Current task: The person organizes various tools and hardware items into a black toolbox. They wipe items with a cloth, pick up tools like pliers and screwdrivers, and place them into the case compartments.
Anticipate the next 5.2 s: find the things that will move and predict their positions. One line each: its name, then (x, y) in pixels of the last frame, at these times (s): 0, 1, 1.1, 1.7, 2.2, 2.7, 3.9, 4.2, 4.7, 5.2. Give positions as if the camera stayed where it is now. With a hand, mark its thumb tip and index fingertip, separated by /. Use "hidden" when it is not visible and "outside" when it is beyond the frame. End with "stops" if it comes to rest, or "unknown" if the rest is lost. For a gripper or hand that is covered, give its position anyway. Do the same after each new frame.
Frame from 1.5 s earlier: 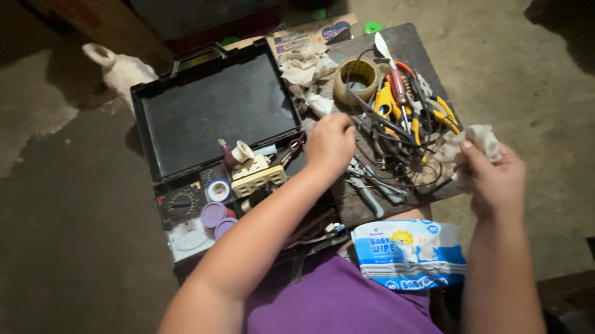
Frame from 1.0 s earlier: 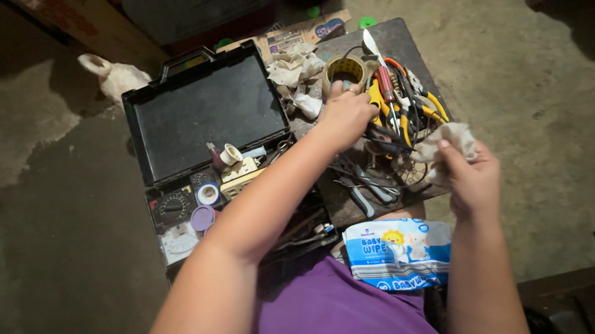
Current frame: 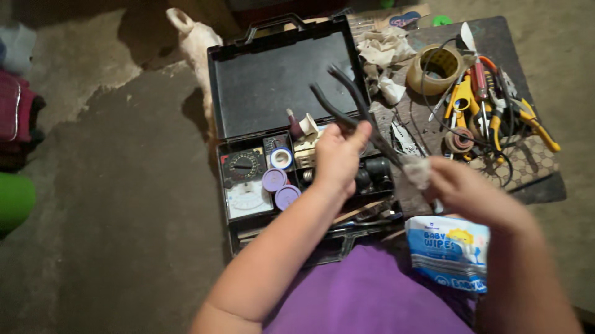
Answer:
crumpled white wipe: (414, 181) (436, 151) (423, 158) hidden hidden hidden (431, 170) (565, 138) (540, 134) (568, 113)
black long-nose pliers: (361, 119) (311, 219) (313, 223) (297, 225) (295, 233) hidden hidden hidden hidden hidden
wooden-handled wire brush: hidden (343, 220) (343, 220) (330, 228) (351, 203) (249, 177) (250, 164) stops
yellow and black pliers: (513, 117) (513, 117) (513, 117) (513, 117) (513, 117) (513, 117) (513, 117) (513, 117) (513, 117) (513, 79)
left hand: (367, 124)/(362, 125) (296, 232)/(293, 228) (292, 233)/(289, 231) (273, 237)/(274, 232) (279, 236)/(278, 234) (241, 197)/(231, 183) (310, 174)/(305, 158) (417, 171)/(419, 158) (497, 149)/(495, 145) (502, 102)/(493, 92)
right hand: (426, 170)/(413, 168) (445, 152)/(437, 142) (439, 160)/(427, 149) (358, 227)/(356, 219) (381, 214)/(385, 198) (271, 156)/(265, 149) (448, 159)/(442, 153) (560, 128)/(570, 138) (537, 139)/(548, 140) (556, 117)/(563, 110)

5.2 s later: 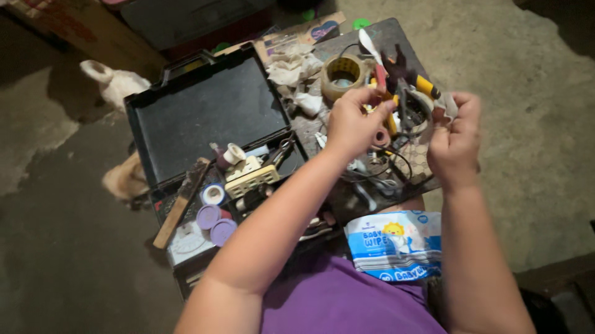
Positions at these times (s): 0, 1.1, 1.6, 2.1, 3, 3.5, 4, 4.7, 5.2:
crumpled white wipe: (447, 107) (338, 177) (342, 125) (323, 134) (348, 169) (335, 190) (342, 232) (389, 180) (426, 164)
yellow and black pliers: (402, 82) (317, 113) (332, 157) (322, 175) (256, 224) (327, 218) (304, 236) (300, 230) (291, 241)
left hand: (391, 107)/(384, 98) (307, 129)/(310, 137) (320, 167)/(314, 161) (304, 162)/(309, 166) (260, 221)/(254, 213) (318, 243)/(300, 207) (272, 264)/(264, 262) (301, 253)/(290, 235) (353, 226)/(351, 222)
right hand: (439, 111)/(442, 104) (347, 147)/(346, 149) (367, 104)/(357, 100) (335, 140)/(333, 132) (366, 161)/(356, 166) (357, 208)/(351, 199) (335, 213)/(332, 219) (403, 162)/(412, 169) (433, 160)/(442, 156)

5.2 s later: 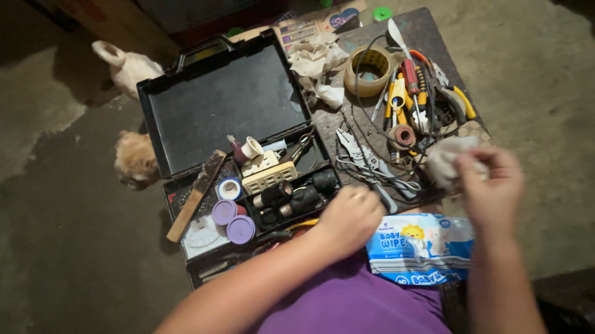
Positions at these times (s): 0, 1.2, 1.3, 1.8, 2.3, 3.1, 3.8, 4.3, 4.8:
crumpled white wipe: (453, 160) (457, 88) (457, 90) (470, 130) (378, 168) (370, 193) (354, 204) (387, 207) (362, 217)
dark grey metal pliers: hidden (438, 90) (438, 92) (432, 109) (361, 111) (324, 224) (323, 224) (362, 214) (345, 225)
left hand: (373, 221)/(371, 217) (399, 166)/(382, 158) (398, 166)/(379, 161) (424, 131)/(419, 125) (360, 150)/(356, 149) (298, 239)/(296, 238) (271, 264)/(263, 259) (264, 268)/(250, 272) (256, 269)/(246, 273)
right hand: (462, 157)/(471, 153) (450, 108)/(461, 95) (449, 108)/(462, 96) (452, 127)/(467, 123) (384, 143)/(380, 148) (379, 193)/(375, 188) (370, 216)/(363, 209) (388, 219)/(400, 208) (362, 233)/(377, 223)

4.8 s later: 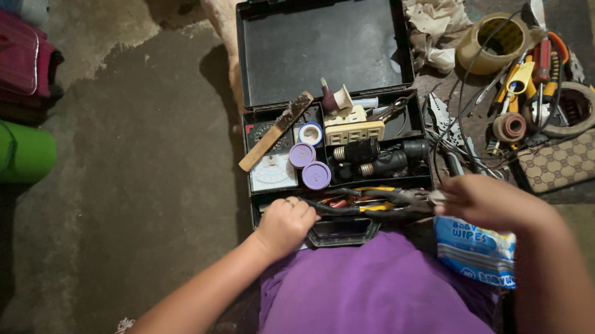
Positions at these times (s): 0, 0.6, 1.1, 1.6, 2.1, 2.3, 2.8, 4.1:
crumpled white wipe: (437, 198) (399, 192) (570, 135) (522, 131) (494, 169) (492, 118) (517, 154) (523, 77)
dark grey metal pliers: (409, 202) (396, 198) (385, 195) hidden hidden hidden (374, 198) (374, 198)
small brown rolled strip: (510, 127) (510, 127) (510, 127) (499, 112) (460, 148) (457, 152) (393, 80) hidden
left hand: (317, 218)/(307, 220) (367, 215)/(375, 193) (383, 206)/(397, 183) (435, 180)/(437, 160) (459, 143)/(453, 137) (450, 157)/(444, 148) (395, 86)/(386, 80) (435, 108)/(431, 106)
right hand: (434, 213)/(451, 207) (404, 201)/(413, 198) (557, 132)/(576, 126) (506, 124)/(515, 119) (511, 143)/(487, 145) (516, 129)/(489, 131) (553, 149)/(537, 143) (517, 79)/(548, 75)

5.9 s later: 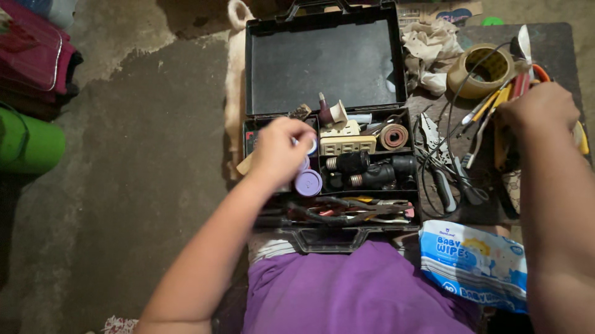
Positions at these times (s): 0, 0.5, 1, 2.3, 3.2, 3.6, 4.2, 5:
crumpled white wipe: hidden (542, 130) (512, 182) (478, 185) (408, 133) (440, 169) (436, 165) (430, 160)
black long-nose pliers: (311, 215) (311, 215) (311, 215) (362, 212) (334, 106) (389, 115) (381, 107) (370, 113)
red-handled screwdriver: (521, 86) (564, 72) (521, 116) (477, 129) (401, 104) (433, 126) (427, 124) (427, 123)
maroon and cream socket adapter: (332, 113) (332, 113) (383, 112) (396, 139) stops
left hand: (312, 137)/(310, 133) (311, 119)/(306, 106) (375, 124)/(375, 109) (344, 225)/(345, 217) (342, 122)/(343, 121) (375, 123)/(374, 123) (374, 132)/(368, 123) (364, 114)/(365, 104)
right hand: (502, 111)/(529, 104) (545, 98)/(539, 98) (511, 145)/(505, 142) (478, 156)/(473, 151) (400, 125)/(403, 132) (436, 145)/(425, 142) (436, 141)/(426, 143) (431, 141)/(424, 142)

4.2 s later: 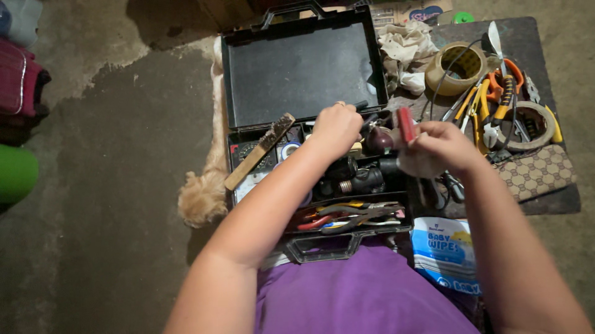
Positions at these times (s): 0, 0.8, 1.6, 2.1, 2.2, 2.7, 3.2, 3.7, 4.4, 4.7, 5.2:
crumpled white wipe: (418, 162) (412, 158) (413, 159) (448, 142) (447, 150) (418, 158) (378, 161) (405, 186) (362, 192) (340, 195) (404, 201)
black long-nose pliers: (361, 110) (350, 116) (337, 93) (339, 221) (338, 220) (340, 222) (322, 220) stops
red-handled screwdriver: (405, 128) (405, 128) (402, 130) (477, 93) (474, 100) (443, 125) (376, 120) (353, 189) (358, 207) (269, 207) (237, 241)
left hand: (356, 135)/(350, 126) (345, 118)/(344, 108) (332, 100)/(333, 88) (325, 224)/(335, 209) (325, 224)/(331, 208) (328, 225)/(334, 202) (328, 135)/(336, 129) (304, 195)/(314, 191) (327, 215)/(327, 183) (274, 222)/(264, 194) (237, 244)/(236, 232)
right hand: (416, 139)/(407, 142) (412, 140)/(405, 142) (416, 142)/(399, 138) (466, 118)/(455, 107) (465, 123)/(455, 112) (421, 134)/(426, 122) (367, 132)/(371, 131) (385, 190)/(375, 172) (387, 210)/(385, 191) (329, 206)/(325, 175) (397, 180)/(392, 168)

